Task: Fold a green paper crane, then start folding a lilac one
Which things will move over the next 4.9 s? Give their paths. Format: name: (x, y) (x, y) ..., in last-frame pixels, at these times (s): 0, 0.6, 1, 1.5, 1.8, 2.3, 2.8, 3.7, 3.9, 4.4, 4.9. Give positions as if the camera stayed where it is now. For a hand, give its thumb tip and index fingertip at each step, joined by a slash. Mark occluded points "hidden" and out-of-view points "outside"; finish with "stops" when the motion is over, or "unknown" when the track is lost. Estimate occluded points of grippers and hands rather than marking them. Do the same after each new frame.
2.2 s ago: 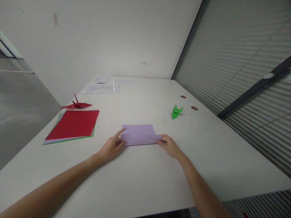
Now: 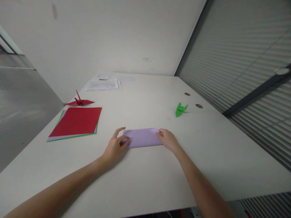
left hand: (129, 139)/(130, 139) (131, 145)/(133, 141) (132, 145)/(133, 141) (131, 141)/(132, 141) (129, 138)/(130, 130) (129, 138)/(130, 131) (128, 137)/(129, 130) (127, 136)/(125, 130) (127, 136)/(124, 130) (127, 134)/(127, 129) (128, 132)/(128, 130)
right hand: (156, 133)/(157, 136) (156, 130)/(156, 130) (155, 130)/(155, 127) (155, 131)/(156, 126) (155, 130)/(155, 128) (154, 130)/(156, 129) (155, 130)/(156, 133) (155, 132)/(156, 134) (155, 131)/(156, 134) (155, 132)/(155, 131) (158, 126)/(158, 128)

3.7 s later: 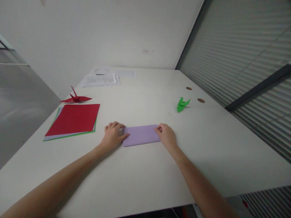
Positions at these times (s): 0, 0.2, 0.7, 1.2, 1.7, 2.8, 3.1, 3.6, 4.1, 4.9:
left hand: (127, 134)/(125, 128) (127, 133)/(124, 128) (127, 132)/(127, 127) (129, 130)/(128, 128) (127, 128)/(126, 126) (127, 125)/(124, 124) stops
right hand: (156, 128)/(157, 130) (156, 128)/(157, 131) (156, 129)/(156, 127) (159, 123)/(159, 125) (160, 123)/(161, 124) stops

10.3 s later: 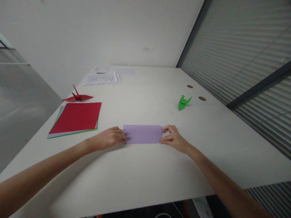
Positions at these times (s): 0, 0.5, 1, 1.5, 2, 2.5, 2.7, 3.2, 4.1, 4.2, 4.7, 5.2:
left hand: (123, 143)/(125, 144) (126, 151)/(132, 143) (142, 154)/(139, 145) (146, 135)/(140, 133) (151, 142)/(142, 132) (149, 140)/(142, 132) (150, 140)/(142, 132) (149, 140)/(143, 130) (150, 141)/(143, 124) (150, 140)/(144, 124) (145, 138)/(142, 130) (135, 137)/(140, 131)
right hand: (160, 142)/(158, 141) (160, 149)/(159, 142) (156, 154)/(158, 144) (157, 154)/(157, 143) (154, 149)/(156, 143) (138, 147)/(141, 129) (141, 145)/(143, 130) (140, 141)/(142, 128) (150, 135)/(154, 122) (148, 136)/(153, 122) (145, 140)/(148, 125) (148, 136)/(148, 125)

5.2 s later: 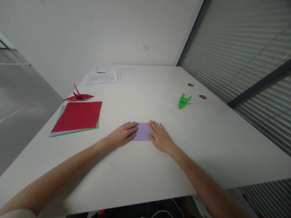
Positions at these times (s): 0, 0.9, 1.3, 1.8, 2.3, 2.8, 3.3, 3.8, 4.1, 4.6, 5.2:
lilac origami paper: (143, 131) (143, 131) (143, 132) (143, 131) (142, 131) (144, 131) (143, 132) (144, 131) (144, 131) (143, 130) (145, 123)
left hand: (135, 135)/(140, 129) (147, 136)/(152, 126) (138, 135)/(139, 121) (142, 138)/(145, 125) (129, 127)/(130, 118) (145, 137)/(145, 123) (143, 137)/(144, 123) (144, 137)/(144, 123) (144, 137)/(144, 123) (143, 136)/(142, 120) (146, 142)/(146, 131)

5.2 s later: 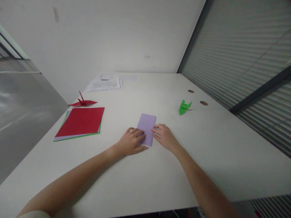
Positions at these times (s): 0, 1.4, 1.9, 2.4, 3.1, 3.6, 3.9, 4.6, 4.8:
lilac origami paper: (146, 129) (146, 129) (146, 127) (143, 125) (146, 142) (141, 128) (145, 132) (148, 132) (151, 133)
left hand: (147, 148)/(147, 137) (142, 137)/(143, 136) (136, 131)/(138, 131) (131, 124)/(131, 125) (131, 120)/(131, 124) (137, 123)/(137, 127) (140, 131)/(142, 124) (147, 155)/(146, 145) (149, 164)/(151, 148)
right hand: (152, 133)/(150, 132) (146, 134)/(145, 135) (155, 129)/(153, 130) (167, 124)/(168, 118) (159, 129)/(157, 130) (152, 135)/(148, 126) (154, 137)/(145, 138) (158, 138)/(154, 138) (159, 133)/(156, 135)

